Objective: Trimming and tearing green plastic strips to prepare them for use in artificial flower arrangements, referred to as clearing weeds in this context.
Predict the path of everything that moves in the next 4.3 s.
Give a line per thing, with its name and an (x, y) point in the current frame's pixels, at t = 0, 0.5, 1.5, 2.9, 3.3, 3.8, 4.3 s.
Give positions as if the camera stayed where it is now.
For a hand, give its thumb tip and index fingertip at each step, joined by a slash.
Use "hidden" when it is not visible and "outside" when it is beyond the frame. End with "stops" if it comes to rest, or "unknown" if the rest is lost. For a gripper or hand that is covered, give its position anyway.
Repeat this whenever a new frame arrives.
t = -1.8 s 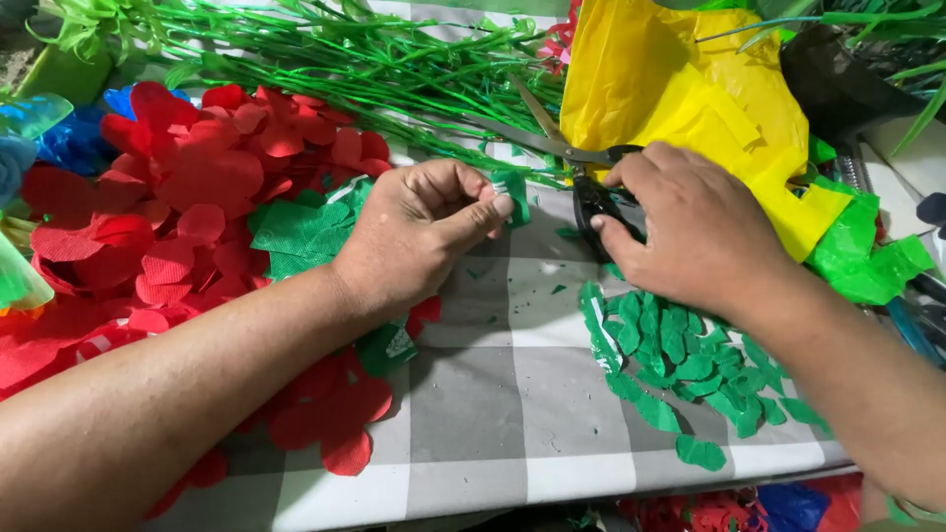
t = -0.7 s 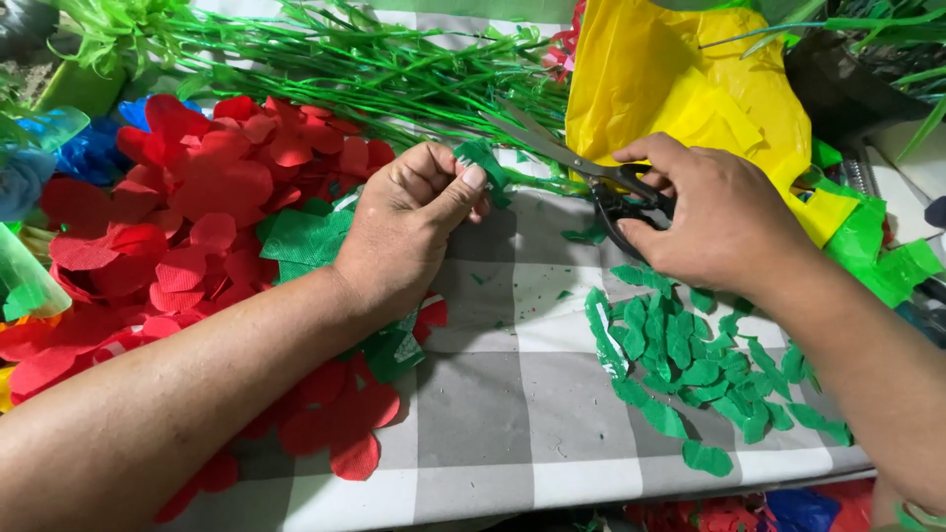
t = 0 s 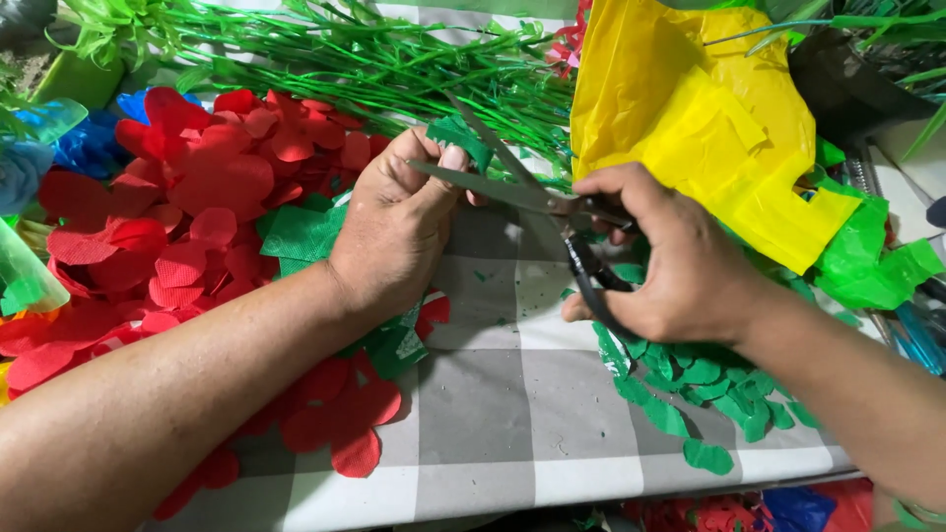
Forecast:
black-handled scissors: (563, 208) (537, 219) (539, 220) (551, 223) (552, 229) (557, 231) (586, 205)
small green strip with white lettering: (461, 142) (473, 154) (476, 153) (505, 184) stops
left hand: (459, 152)/(450, 176) (478, 172)/(462, 177) (473, 168)/(479, 175) (495, 201)/(494, 215) (499, 200)/(495, 225) (492, 202)/(471, 211) (500, 198)/(486, 210)
right hand: (566, 322)/(580, 200) (530, 324)/(565, 214) (531, 297)/(564, 217) (556, 313)/(572, 219) (559, 318)/(566, 229) (566, 317)/(567, 231) (593, 291)/(596, 205)

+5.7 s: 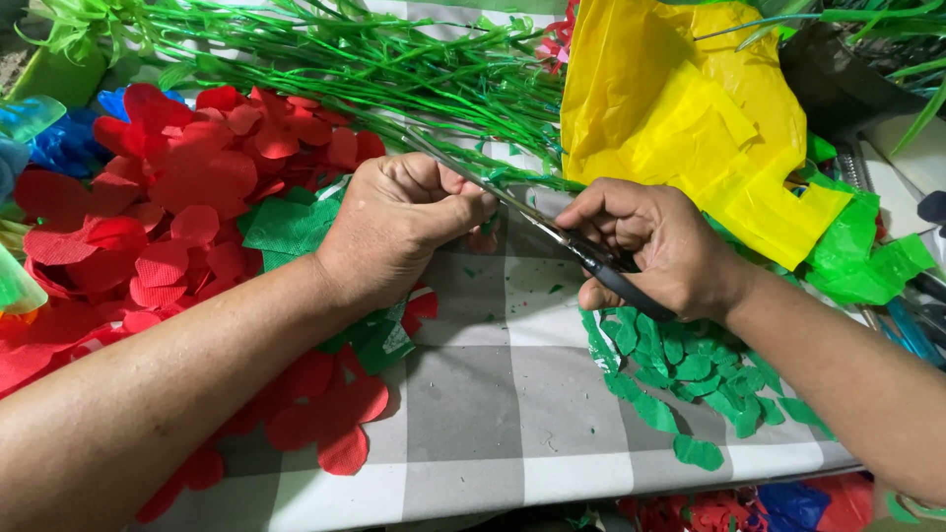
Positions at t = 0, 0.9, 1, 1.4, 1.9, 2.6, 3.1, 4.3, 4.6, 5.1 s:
small green strip with white lettering: (488, 192) (488, 184) (488, 184) (487, 184) (487, 179) (486, 178) (491, 170) (488, 159) (490, 159) (495, 170)
right hand: (579, 306)/(558, 231) (589, 296)/(567, 222) (590, 302)/(565, 220) (592, 303)/(561, 229) (587, 301)/(557, 227) (577, 305)/(557, 232) (582, 285)/(566, 223) (576, 297)/(552, 229) (577, 301)/(559, 228) (576, 306)/(556, 232)

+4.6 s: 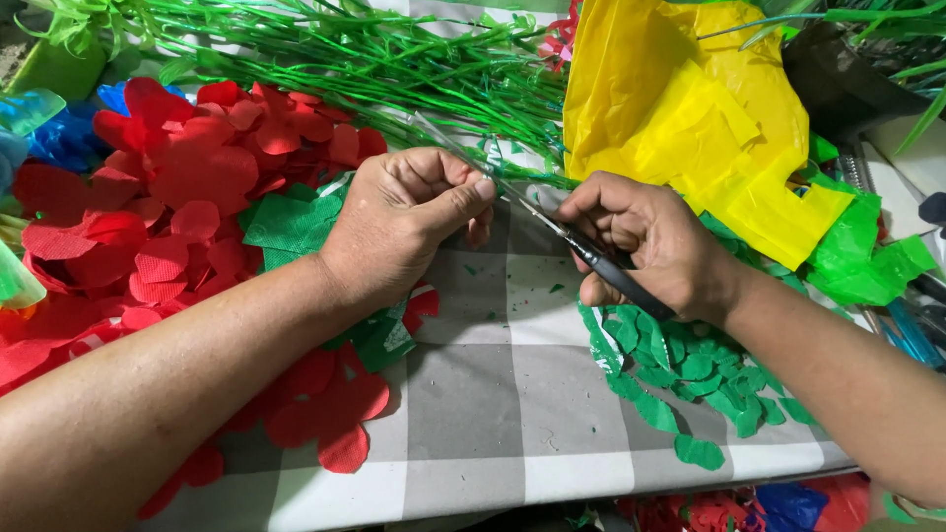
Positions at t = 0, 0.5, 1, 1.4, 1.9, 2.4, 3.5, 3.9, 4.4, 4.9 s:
black-handled scissors: (548, 222) (547, 225) (555, 220) (542, 217) (538, 218) (551, 221) (554, 223) (587, 152) (563, 147) (563, 147)
small green strip with white lettering: (492, 157) (497, 167) (496, 159) (491, 147) (489, 149) (494, 152) (493, 157) (471, 129) (530, 206) (546, 253)
left hand: (492, 182)/(475, 208) (495, 188)/(476, 214) (493, 185)/(480, 206) (489, 176)/(477, 199) (493, 179)/(481, 208) (492, 178)/(479, 212) (492, 182)/(481, 217) (472, 156)/(466, 179) (515, 215)/(498, 241) (528, 251)/(514, 264)
right hand: (579, 301)/(561, 227) (578, 305)/(558, 231) (576, 292)/(564, 222) (554, 302)/(556, 226) (539, 307)/(554, 228) (582, 296)/(564, 230) (569, 309)/(557, 225) (612, 222)/(613, 142) (596, 208)/(584, 167) (565, 258)/(560, 250)

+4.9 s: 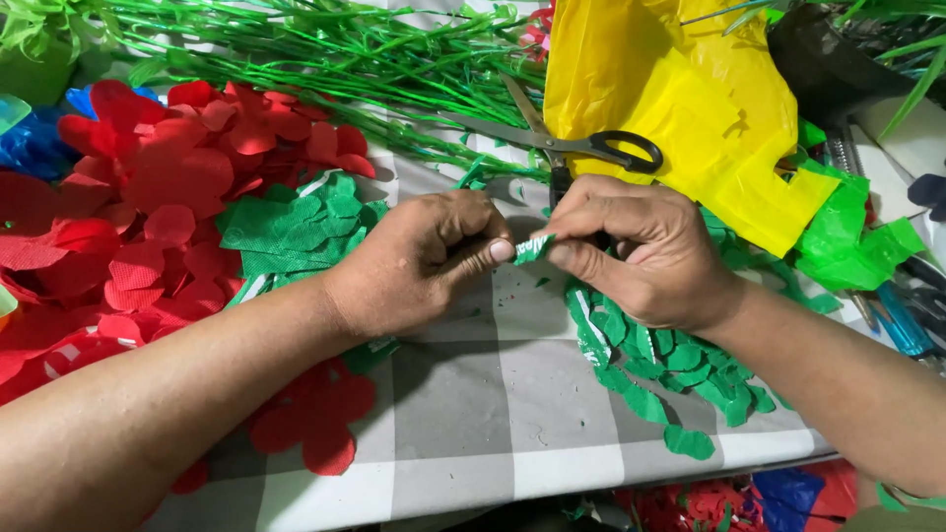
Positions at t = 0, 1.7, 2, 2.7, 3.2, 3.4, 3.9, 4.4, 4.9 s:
small green strip with white lettering: (532, 248) (582, 313) (582, 313) (582, 313) (582, 313) (582, 313) hidden hidden hidden
left hand: (511, 247)/(497, 261) (519, 377)/(476, 360) (519, 381)/(481, 364) (515, 445)/(505, 428) (522, 445)/(519, 431) (524, 448)/(521, 432) (519, 455)/(525, 442) (545, 520)/(550, 510) (540, 511)/(549, 503)
right hand: (547, 253)/(542, 246) (924, 228)/outside (595, 179)/(574, 140) (589, 185)/(535, 167) (688, 187)/(668, 179) (478, 209)/(458, 191) (397, 219)/(356, 195) (379, 265)/(332, 239) (348, 238)/(327, 242)

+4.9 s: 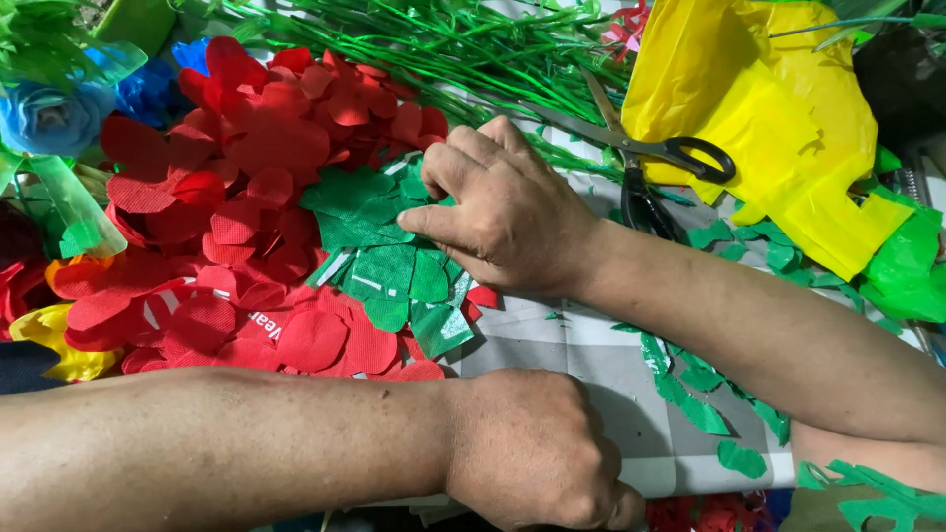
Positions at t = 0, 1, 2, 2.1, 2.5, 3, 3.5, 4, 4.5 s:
bunch of green printed sheets: (377, 231) (377, 231) (377, 231) (377, 231) (385, 229) (396, 221) (507, 208) (522, 263) (640, 228)
green flower-shaped cutout: hidden hidden hidden hidden hidden (446, 241) (531, 236) (551, 310) (561, 315)
left hand: (594, 508)/(602, 501) (601, 513)/(607, 504) (587, 513)/(611, 505) (592, 512)/(608, 503) (594, 511)/(605, 502) (594, 513)/(608, 504) (581, 509)/(612, 504) (575, 507)/(609, 504) (572, 510)/(607, 502)
right hand: (428, 220)/(408, 221) (414, 264)/(397, 194) (488, 227)/(455, 223) (473, 237)/(451, 244) (476, 253)/(419, 240) (498, 222)/(420, 211) (557, 197)/(514, 182) (611, 239)/(602, 246) (569, 305)/(607, 292)

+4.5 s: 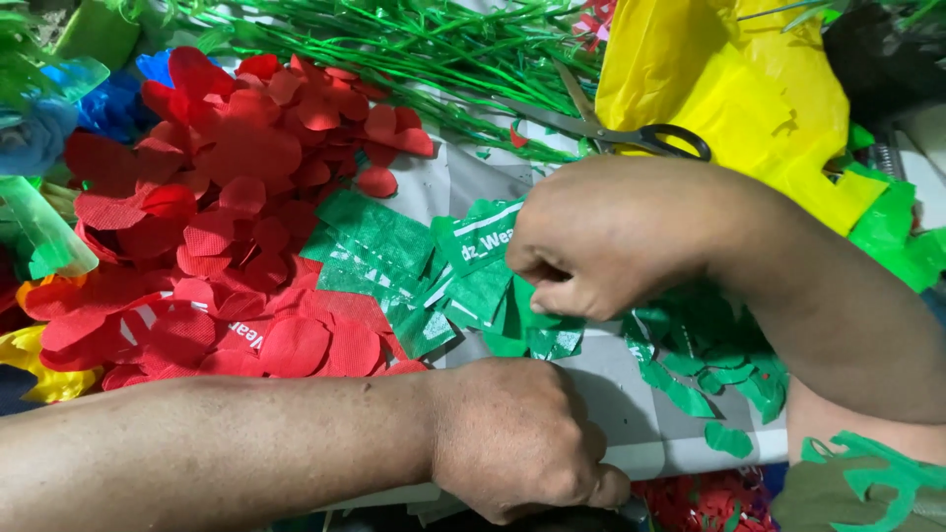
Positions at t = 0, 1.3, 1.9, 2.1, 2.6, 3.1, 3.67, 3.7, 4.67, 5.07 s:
bunch of green printed sheets: (485, 269) (485, 269) (485, 269) (485, 269) (485, 269) (485, 269) (485, 269) (485, 269) (485, 269) (536, 254)
green flower-shaped cutout: (541, 307) (599, 234) (609, 237) (612, 262) (596, 253) (599, 249) (596, 233) (595, 233) hidden hidden
left hand: (562, 500)/(596, 490) (583, 262)/(572, 254) (598, 284)/(591, 284) (600, 281)/(579, 263) (596, 269)/(571, 273) (601, 283)/(575, 262) (585, 257)/(561, 262) (586, 259)/(562, 262) (566, 318)/(589, 333) (590, 470)/(570, 453)
right hand: (550, 297)/(587, 282) (612, 284)/(612, 238) (611, 278)/(607, 244) (617, 266)/(610, 250) (630, 258)/(605, 227) (626, 247)/(606, 226) (626, 246)/(615, 227) (625, 246)/(615, 227) unknown

